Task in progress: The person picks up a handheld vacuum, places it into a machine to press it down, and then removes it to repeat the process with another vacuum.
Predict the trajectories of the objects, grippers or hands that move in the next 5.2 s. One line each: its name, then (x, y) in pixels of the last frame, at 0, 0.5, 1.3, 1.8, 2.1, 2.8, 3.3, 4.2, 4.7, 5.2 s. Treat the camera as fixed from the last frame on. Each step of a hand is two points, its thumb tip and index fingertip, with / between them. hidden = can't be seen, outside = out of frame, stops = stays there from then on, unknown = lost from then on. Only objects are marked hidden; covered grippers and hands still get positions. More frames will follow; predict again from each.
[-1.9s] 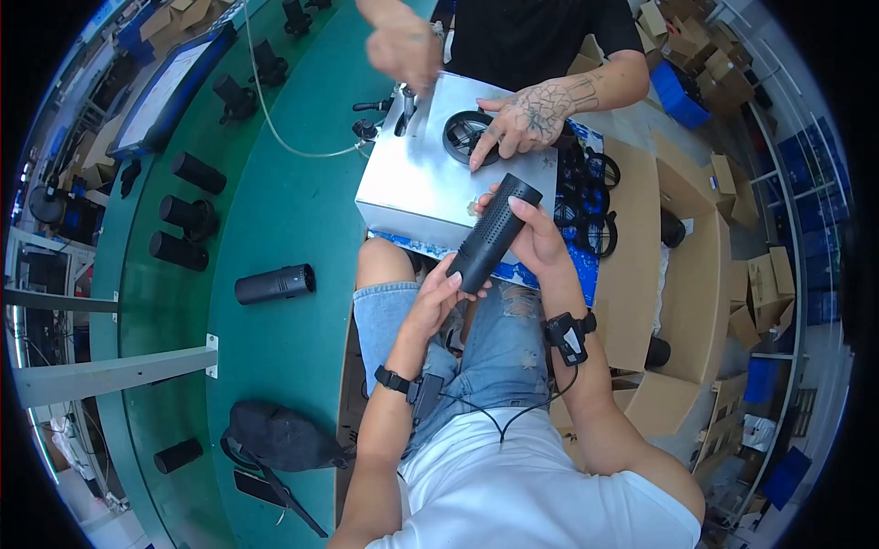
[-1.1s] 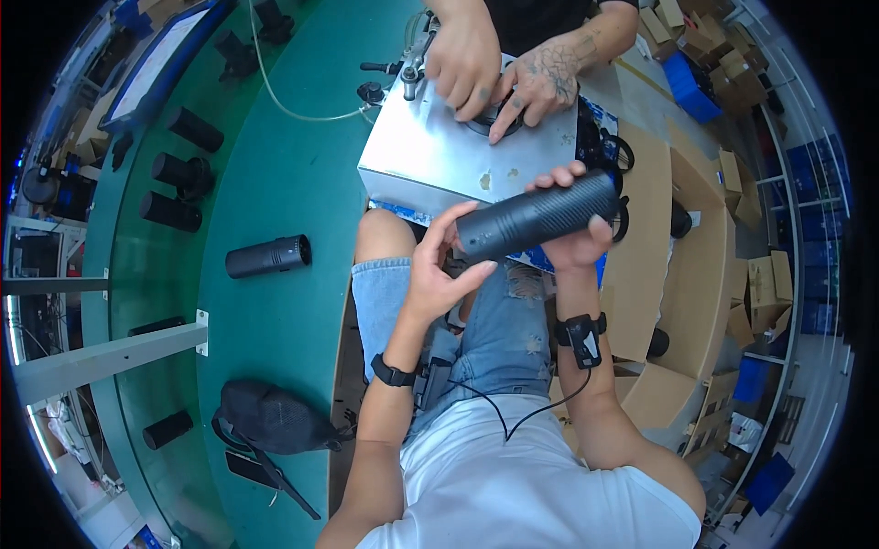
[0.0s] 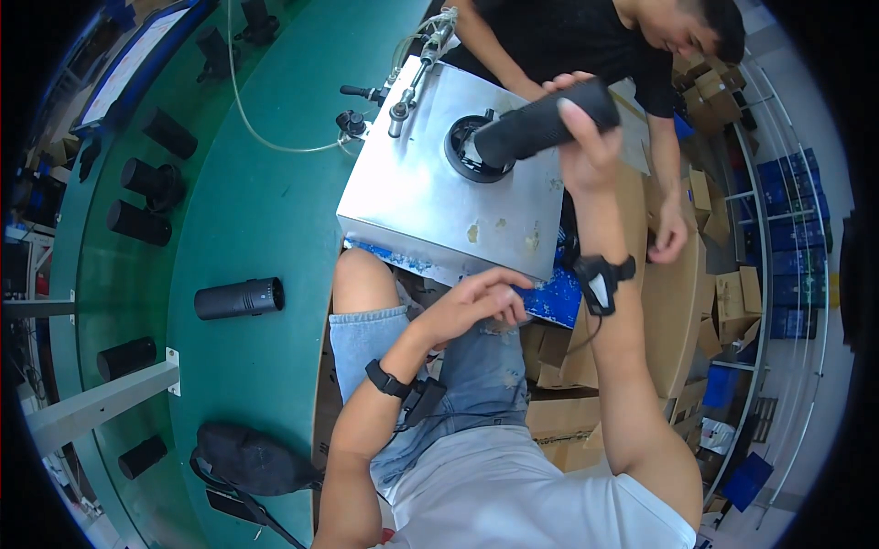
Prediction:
black cylindrical handheld vacuum: (543, 125) (494, 126) (509, 130) (507, 128) (505, 126) (507, 132) (503, 130) (120, 233) (127, 188) (127, 188)
black cylindrical handheld vacuum: (170, 133) (170, 133) (170, 133) (170, 133) (170, 133) (170, 133) (170, 133) (170, 133) (170, 133) (218, 6)
left hand: (511, 292)/(528, 284) (511, 303)/(522, 293) (502, 318)/(514, 298) (504, 319)/(516, 301) (506, 321)/(516, 303) (403, 151)/(405, 148) (370, 84)/(356, 93) (131, 209)/(107, 222) (190, 67)/(182, 35) (204, 66)/(201, 50)
right hand: (567, 110)/(576, 77) (471, 115)/(496, 97) (480, 125)/(498, 102) (475, 124)/(492, 106) (482, 128)/(491, 104) (491, 103)/(513, 93) (491, 103)/(509, 92) (507, 221)/(509, 208) (507, 264)/(510, 259) (492, 260)/(494, 252)

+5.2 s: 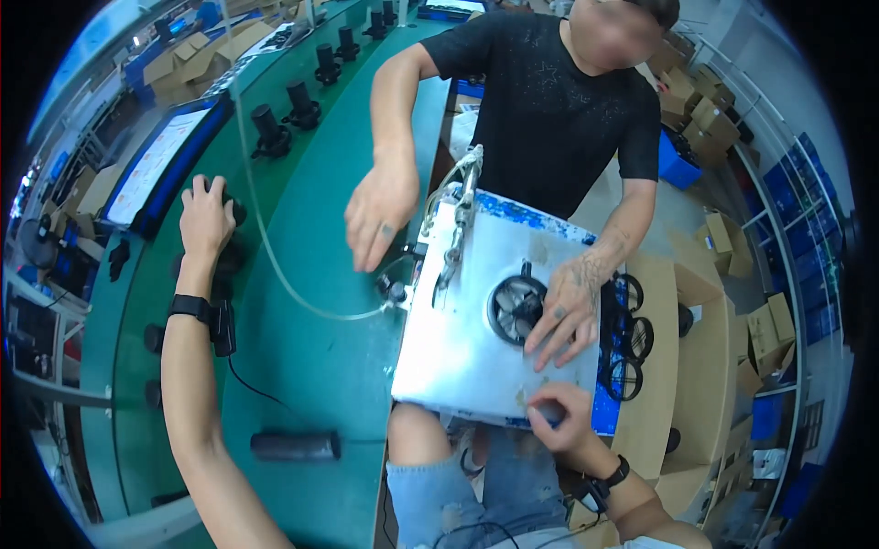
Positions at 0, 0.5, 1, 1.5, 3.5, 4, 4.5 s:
black cylindrical handheld vacuum: (227, 210) (494, 516) (585, 435) (582, 421) (708, 213) (185, 436) (190, 416)
left hand: (227, 209)/(220, 191) (484, 497)/(495, 466) (518, 488)/(504, 440) (481, 426)/(539, 444) (335, 269)/(330, 244) (200, 418)/(173, 408) (151, 318)/(127, 315)
right hand: (534, 413)/(536, 405) (516, 479)/(459, 468) (613, 426)/(590, 380) (640, 428)/(612, 368) (785, 231)/(744, 176) (518, 401)/(512, 359) (554, 372)/(553, 355)

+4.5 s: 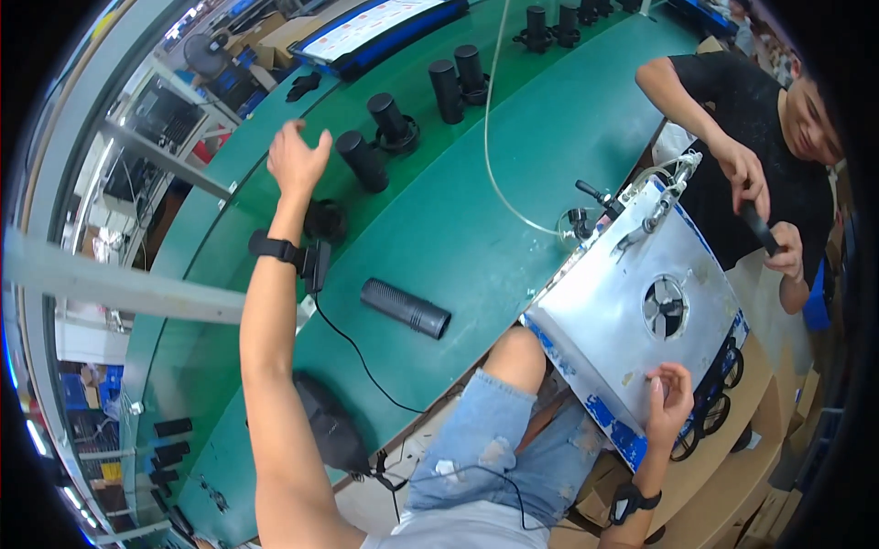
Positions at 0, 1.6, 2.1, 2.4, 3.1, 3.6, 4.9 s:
black cylindrical handheld vacuum: (445, 91) (590, 420) (601, 493) (577, 476) (526, 446) (532, 447) (549, 438)
left hand: (333, 133)/(306, 121) (534, 494)/(543, 441) (529, 478)/(558, 498) (525, 487)/(545, 454) (502, 415)/(530, 423) (505, 416)/(533, 422) (506, 424)/(535, 427)
right hand: (655, 382)/(663, 368) (670, 431)/(642, 390) (654, 537)/(669, 475) (612, 515)/(623, 459) (508, 482)/(547, 457) (513, 482)/(552, 456) (558, 468)/(582, 435)

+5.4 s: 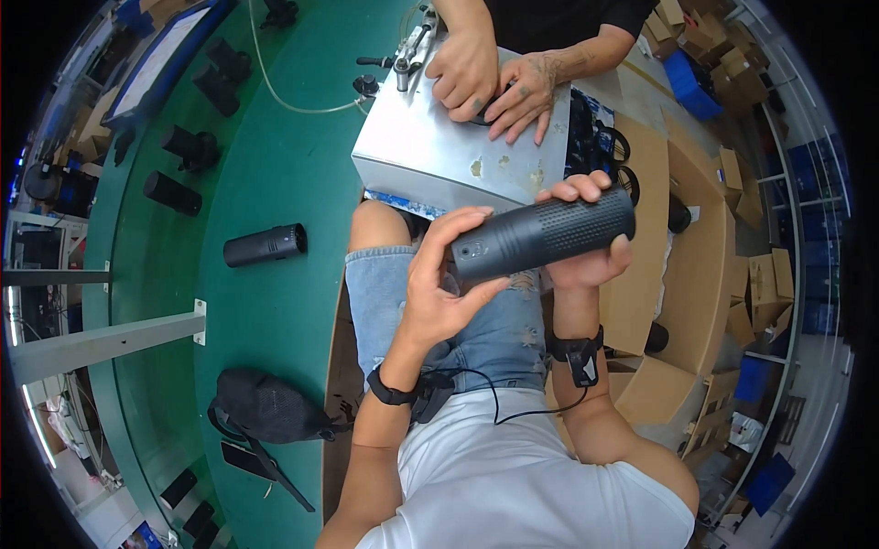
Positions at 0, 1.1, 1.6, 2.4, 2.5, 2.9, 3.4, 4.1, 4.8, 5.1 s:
black cylindrical handheld vacuum: (541, 236) (502, 67) (499, 72) (507, 76) (507, 78) (510, 78) (506, 79) (499, 73) stops
left hand: (507, 283)/(477, 214) (492, 261)/(495, 248) (495, 263)/(494, 251) (497, 269)/(494, 256) (497, 269)/(495, 256) (440, 213)/(444, 202) (365, 42)/(363, 40) (351, 43)/(350, 39) (350, 36)/(346, 32) (355, 41)/(349, 39)
right hand: (623, 251)/(603, 185) (478, 59)/(506, 40) (479, 61)/(495, 52) (481, 62)/(501, 55) (487, 64)/(505, 54) (490, 81)/(495, 56) (481, 66)/(500, 57) (475, 49)/(498, 35) (491, 76)/(485, 42) (493, 77)/(488, 46)

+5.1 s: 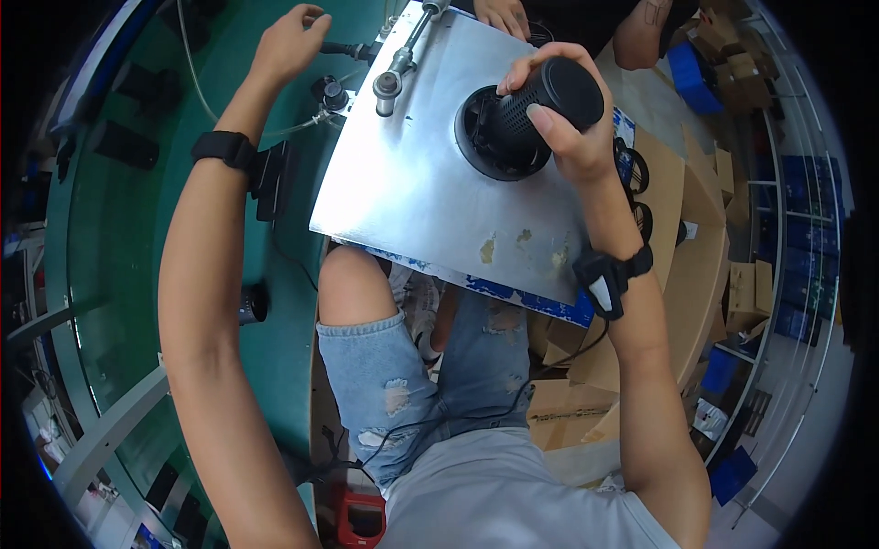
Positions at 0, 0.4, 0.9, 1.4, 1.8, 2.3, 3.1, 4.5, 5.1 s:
black cylindrical handheld vacuum: (541, 108) (547, 107) (580, 148) (96, 253) (99, 220) stops
black cylindrical handheld vacuum: (162, 32) (162, 32) (162, 32) (162, 32) (162, 32) (162, 32) (172, 163) (196, 267) (196, 267)
black cylindrical handheld vacuum: (126, 144) (126, 144) (126, 144) (126, 144) (126, 144) (126, 144) (126, 144) (408, 329) (581, 393)
left hand: (324, 17)/(317, 12) (336, 32)/(330, 46) (293, 206)/(197, 83) (113, 225)/(96, 240) (90, 169)/(63, 176) outside (160, 117)/(160, 138) (335, 431)/(311, 242) (474, 377)/(514, 381)

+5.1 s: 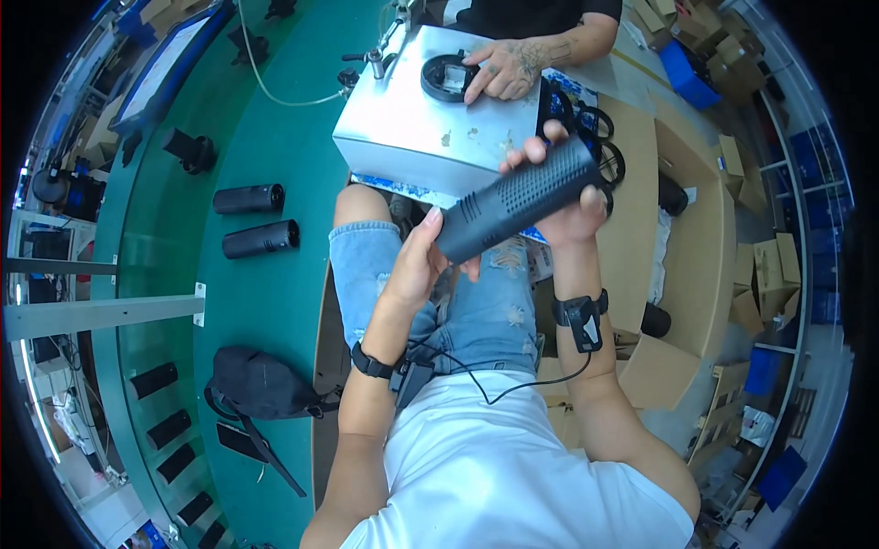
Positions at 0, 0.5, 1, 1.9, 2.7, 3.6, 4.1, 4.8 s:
black cylindrical handheld vacuum: (515, 200) (469, 41) (453, 55) (459, 55) (455, 56) outside (203, 150) (178, 185)
black valve lever: (354, 56) (354, 56) (354, 56) (354, 56) (357, 64) (337, 51) stops
left hand: (429, 208)/(476, 236) (456, 235)/(466, 236) (466, 240)/(473, 237) (366, 135)/(374, 133) (349, 56)/(338, 55) (309, 51)/(307, 48) (233, 150)/(204, 149) (219, 189)/(210, 170)
right hand: (593, 194)/(546, 132) (471, 31)/(479, 9) (435, 47)/(460, 34) (451, 57)/(457, 45) (446, 55)/(461, 44) outside (435, 150)/(434, 109) (460, 158)/(463, 152)

